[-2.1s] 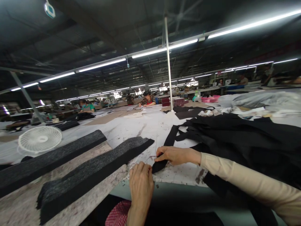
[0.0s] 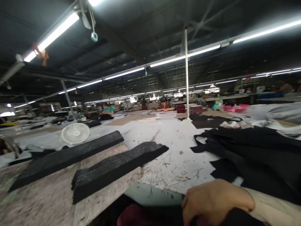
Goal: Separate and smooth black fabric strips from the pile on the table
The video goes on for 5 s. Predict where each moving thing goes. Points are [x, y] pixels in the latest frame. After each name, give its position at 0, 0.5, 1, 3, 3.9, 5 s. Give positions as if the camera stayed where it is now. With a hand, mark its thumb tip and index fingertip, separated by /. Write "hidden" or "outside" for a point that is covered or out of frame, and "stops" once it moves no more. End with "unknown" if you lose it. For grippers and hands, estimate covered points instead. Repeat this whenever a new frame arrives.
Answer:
black fabric strip: [120, 164] [120, 164] [119, 163] outside outside [153, 189]
right hand: outside [172, 158]/[167, 163] [164, 148]/[165, 145] [146, 135]/[143, 141] outside/[127, 223] [168, 167]/[162, 158]

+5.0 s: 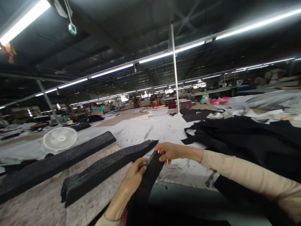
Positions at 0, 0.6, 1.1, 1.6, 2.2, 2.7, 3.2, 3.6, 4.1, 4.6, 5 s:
black fabric strip: [147, 183] [166, 166] [166, 168] [166, 168] [150, 173] [148, 175] [163, 175] [164, 177] [173, 169] [172, 176] [173, 176]
left hand: [149, 164]/[151, 162] [168, 155]/[171, 155] [168, 155]/[171, 154] [168, 154]/[170, 155] [171, 150]/[172, 151] [171, 149]/[175, 150] [163, 161]/[166, 162] [155, 170]/[163, 168] [166, 156]/[172, 159] [164, 165]/[167, 167] [165, 168]/[168, 169]
right hand: [161, 161]/[155, 153] [176, 147]/[171, 148] [175, 150]/[173, 151] [173, 150]/[173, 151] [178, 146]/[168, 146] [180, 147]/[175, 150] [182, 150]/[173, 151] [184, 154]/[170, 156] [183, 138]/[175, 137] [185, 149]/[173, 150] [183, 151]/[169, 155]

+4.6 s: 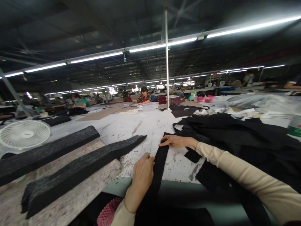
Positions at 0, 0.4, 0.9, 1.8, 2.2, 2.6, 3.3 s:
black fabric strip: [159, 171] [159, 171] [159, 174] [154, 167] [155, 166] [159, 151] [157, 156]
left hand: [151, 161]/[154, 162] [151, 164]/[154, 164] [150, 168]/[150, 164] [147, 165]/[151, 162] [146, 168]/[150, 166] [153, 151]/[155, 155] [149, 162]/[151, 164]
right hand: [172, 144]/[160, 146] [170, 146]/[157, 150] stops

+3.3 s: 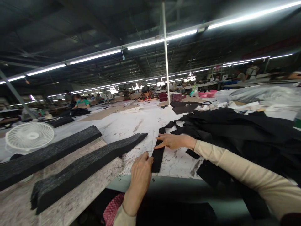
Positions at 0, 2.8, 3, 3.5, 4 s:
black fabric strip: [159, 154] [161, 148] [161, 155] hidden hidden
left hand: [150, 160]/[153, 162] [141, 187]/[140, 180] unknown
right hand: [168, 144]/[155, 149] [147, 185]/[139, 178] [152, 211]/[137, 195] [178, 219]/outside [146, 131]/[148, 134]

